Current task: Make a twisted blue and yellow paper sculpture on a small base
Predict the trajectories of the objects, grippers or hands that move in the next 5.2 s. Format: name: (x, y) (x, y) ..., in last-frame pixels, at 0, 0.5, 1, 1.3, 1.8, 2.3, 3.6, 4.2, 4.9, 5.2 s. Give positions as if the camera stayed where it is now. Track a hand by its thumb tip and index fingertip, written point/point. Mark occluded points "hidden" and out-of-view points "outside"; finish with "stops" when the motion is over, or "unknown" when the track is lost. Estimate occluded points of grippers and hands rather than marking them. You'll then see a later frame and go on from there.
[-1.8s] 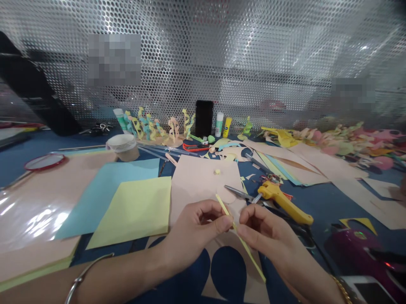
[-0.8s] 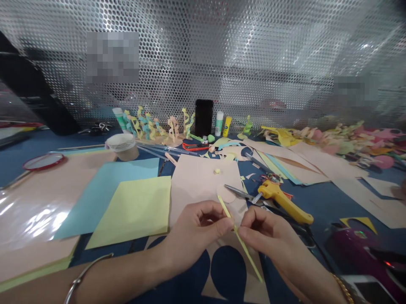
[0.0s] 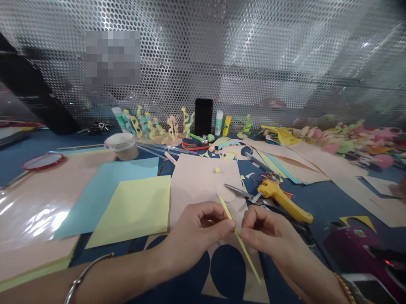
thin yellow rolled paper stick: (239, 238) (241, 240) (241, 241) (241, 240) (240, 241) (240, 241) (251, 264) (248, 258) (242, 244) (240, 239)
left hand: (236, 224)/(232, 229) (237, 226)/(234, 230) (239, 226)/(235, 231) (237, 225)/(234, 230) (237, 225)/(233, 230) (238, 226)/(233, 231) (253, 251)/(247, 250) (243, 234)/(242, 235) (236, 222)/(238, 218) (233, 216)/(233, 217)
right hand: (238, 231)/(252, 237) (236, 227)/(250, 234) (236, 226)/(250, 235) (236, 229)/(250, 235) (236, 230)/(250, 237) (237, 233)/(250, 237) (254, 216)/(265, 215) (252, 215)/(238, 215) (259, 207)/(263, 229) (246, 219)/(266, 240)

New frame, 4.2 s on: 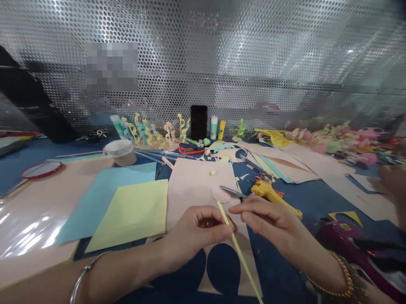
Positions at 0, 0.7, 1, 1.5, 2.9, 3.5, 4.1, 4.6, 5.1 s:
thin yellow rolled paper stick: (239, 252) (234, 239) (232, 235) (233, 233) (235, 238) (229, 224) (218, 209) (219, 205) (216, 205)
left hand: (234, 230)/(234, 231) (228, 218)/(231, 216) (225, 214)/(226, 215) (226, 215)/(227, 217) (229, 220)/(231, 222) (219, 204)/(223, 200) (205, 190)/(206, 192) (211, 194)/(214, 187) (207, 192)/(208, 185)
right hand: (243, 212)/(230, 213) (250, 205)/(254, 225) (238, 217)/(258, 236) (231, 221)/(233, 238) (229, 225)/(236, 243) (227, 233)/(224, 244) (230, 230)/(224, 234) (229, 224)/(221, 233) (229, 225)/(225, 233)

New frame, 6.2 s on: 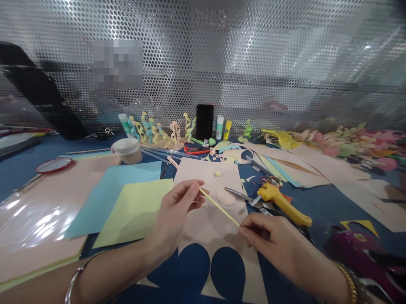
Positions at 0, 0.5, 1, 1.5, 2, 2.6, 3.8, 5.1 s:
thin yellow rolled paper stick: (220, 208) (240, 172) (242, 173) (236, 180) (228, 187) (212, 209) (210, 212) (211, 213)
pink paper circle: (226, 196) (226, 196) (230, 203) (223, 219) (220, 240) (217, 245) stops
left hand: (198, 184)/(204, 186) (224, 211)/(229, 192) (216, 220)/(224, 219) (208, 232)/(223, 226) (207, 255)/(221, 245) (226, 213)/(227, 207) (221, 219)/(221, 206) (226, 223)/(226, 214)
right hand: (241, 229)/(244, 242) (255, 202)/(254, 218) (256, 201)/(250, 216) (250, 208)/(245, 224) (248, 216)/(245, 229) (238, 235)/(238, 246) (233, 240)/(232, 250) (234, 249)/(234, 252)

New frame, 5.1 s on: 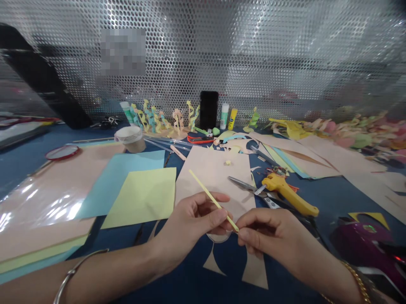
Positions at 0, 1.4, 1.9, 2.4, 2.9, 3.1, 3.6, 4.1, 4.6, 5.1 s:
right hand: (236, 234)/(236, 237) (235, 234)/(235, 238) (237, 232)/(231, 236) (240, 232)/(234, 238) (242, 231)/(229, 231) (241, 232)/(232, 238) (241, 229)/(228, 230) (242, 232)/(229, 233) (240, 233)/(226, 233) (241, 233)/(229, 236)

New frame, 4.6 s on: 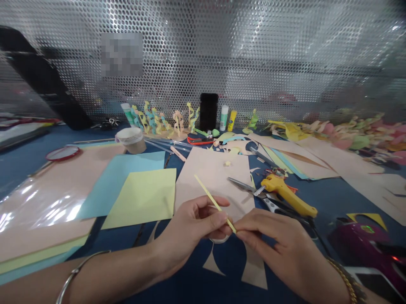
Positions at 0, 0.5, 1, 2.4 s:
thin yellow rolled paper stick: (215, 203) (215, 202) (217, 204) (199, 180)
yellow hot glue gun: (283, 190) (283, 190) (283, 190) (289, 175)
left hand: (230, 212)/(229, 206) (231, 213)/(230, 206) (231, 212)/(229, 206) (213, 186)/(214, 180)
right hand: (239, 233)/(225, 232) (240, 232)/(228, 236) (241, 234)/(232, 235) (293, 188)/(288, 186)

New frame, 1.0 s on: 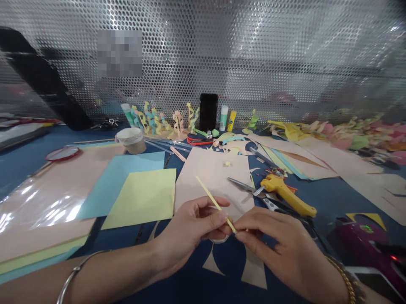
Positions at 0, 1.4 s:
thin yellow rolled paper stick: (216, 204) (199, 180)
yellow hot glue gun: (283, 190) (289, 175)
left hand: (230, 212)/(229, 206) (213, 186)/(214, 180)
right hand: (240, 234)/(232, 234) (293, 187)/(287, 186)

